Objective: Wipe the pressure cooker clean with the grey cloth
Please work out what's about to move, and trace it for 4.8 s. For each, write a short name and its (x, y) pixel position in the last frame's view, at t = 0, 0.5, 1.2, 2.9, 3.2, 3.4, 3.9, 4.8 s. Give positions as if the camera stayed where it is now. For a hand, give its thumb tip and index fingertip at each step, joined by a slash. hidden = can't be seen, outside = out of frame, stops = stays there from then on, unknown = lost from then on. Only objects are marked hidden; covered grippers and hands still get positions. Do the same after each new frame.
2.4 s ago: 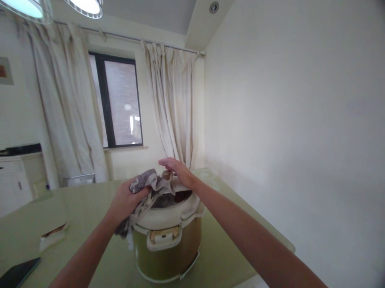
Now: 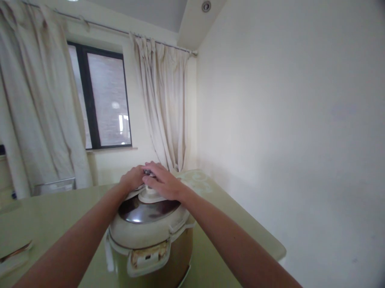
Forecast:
grey patterned cloth: (138, 182) (131, 186) (150, 209) (109, 212) (102, 233) (100, 264) (134, 232) (120, 264)
right hand: (143, 178)/(139, 169) (140, 182)/(142, 163) (151, 175)/(155, 181) (136, 174)/(137, 165) (136, 175)/(137, 168) (136, 175)/(137, 169) (137, 171)/(137, 168) (138, 170)/(136, 170)

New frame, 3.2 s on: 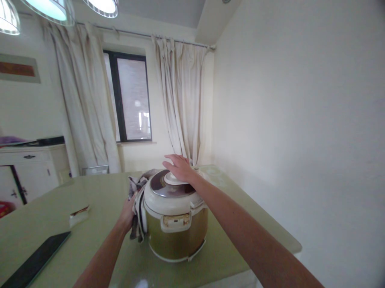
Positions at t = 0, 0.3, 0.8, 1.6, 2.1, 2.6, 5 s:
grey patterned cloth: (138, 204) (137, 226) (164, 204) (156, 222) (168, 257) (202, 250) hidden
gold and white pressure cooker: (176, 213) (176, 213) (176, 213) (176, 213) (176, 213) (176, 213) (163, 230)
left hand: (144, 190)/(147, 193) (138, 215)/(142, 219) (171, 207)/(171, 194) (196, 224)/(190, 217) (196, 260)/(203, 252) (211, 259)/(219, 256) unknown
right hand: (163, 162)/(163, 157) (162, 162)/(163, 158) (164, 159)/(162, 157) (165, 159)/(162, 158) (164, 161)/(162, 163) (164, 163)/(163, 165) (156, 179)/(153, 171)

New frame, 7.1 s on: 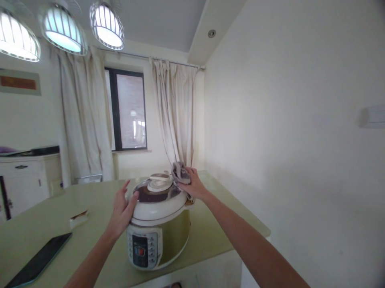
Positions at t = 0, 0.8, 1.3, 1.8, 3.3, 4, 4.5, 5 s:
grey patterned cloth: (181, 176) (108, 211) (108, 208) (182, 173) (147, 188) (137, 183) (139, 192) (142, 182)
left hand: (139, 192)/(130, 181) (128, 214)/(137, 206) (125, 225)/(131, 213) unknown
right hand: (179, 181)/(184, 165) (119, 219)/(115, 199) (116, 215)/(115, 193) (178, 179)/(180, 169) (162, 172)/(160, 175) (160, 177)/(160, 175) (161, 174)/(162, 174) (166, 170)/(166, 179)

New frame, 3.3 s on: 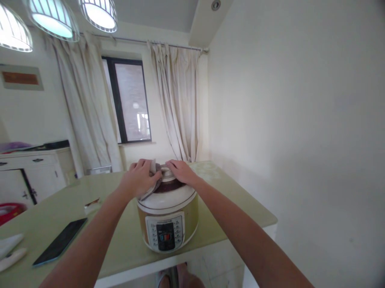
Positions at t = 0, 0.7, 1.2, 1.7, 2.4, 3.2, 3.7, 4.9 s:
grey patterned cloth: (152, 178) (142, 173) (144, 182) (147, 172) (152, 179) (179, 199) (178, 199) (189, 165)
left hand: (158, 172)/(154, 164) (147, 169)/(142, 173) (145, 186)/(146, 178) (155, 169)/(153, 168) (156, 176)/(156, 174) (182, 202)/(187, 187) (181, 224)/(162, 190) (181, 220)/(151, 213)
right hand: (166, 162)/(164, 165) (164, 167)/(164, 165) (165, 164)/(166, 164) (169, 160)/(170, 169) (176, 154)/(170, 162) (191, 194)/(183, 183) (184, 208)/(182, 182) (190, 164)/(193, 162)

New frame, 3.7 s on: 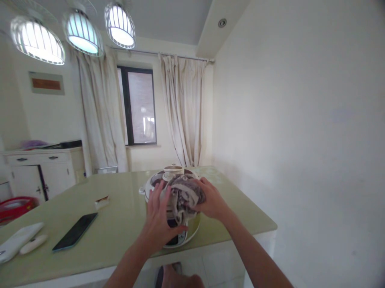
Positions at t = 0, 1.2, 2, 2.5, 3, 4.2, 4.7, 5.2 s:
grey patterned cloth: (183, 198) (193, 168) (183, 199) (160, 234) (173, 237) (196, 167) (198, 213) (194, 207)
left hand: (185, 222)/(170, 189) (184, 220)/(156, 211) (170, 229)/(153, 207) (160, 236)/(160, 221) unknown
right hand: (188, 207)/(187, 183) (195, 168)/(197, 165) (175, 212)/(184, 192) (159, 245)/(154, 230) (172, 244)/(169, 232) (194, 167)/(199, 164) (199, 212)/(203, 205) (192, 208)/(200, 197)

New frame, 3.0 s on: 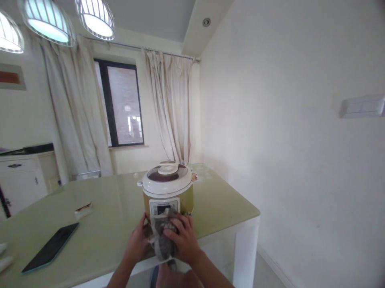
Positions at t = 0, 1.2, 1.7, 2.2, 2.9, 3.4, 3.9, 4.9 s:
grey patterned cloth: (164, 234) (185, 164) (189, 209) (184, 202) (136, 205) (145, 196) (148, 176) (129, 190)
right hand: (164, 241)/(160, 231) (183, 164)/(188, 161) (190, 207)/(193, 200) (183, 204)/(190, 192) (131, 219)/(130, 207) (160, 165)/(154, 158) (166, 159)/(164, 164) (164, 161)/(163, 165)

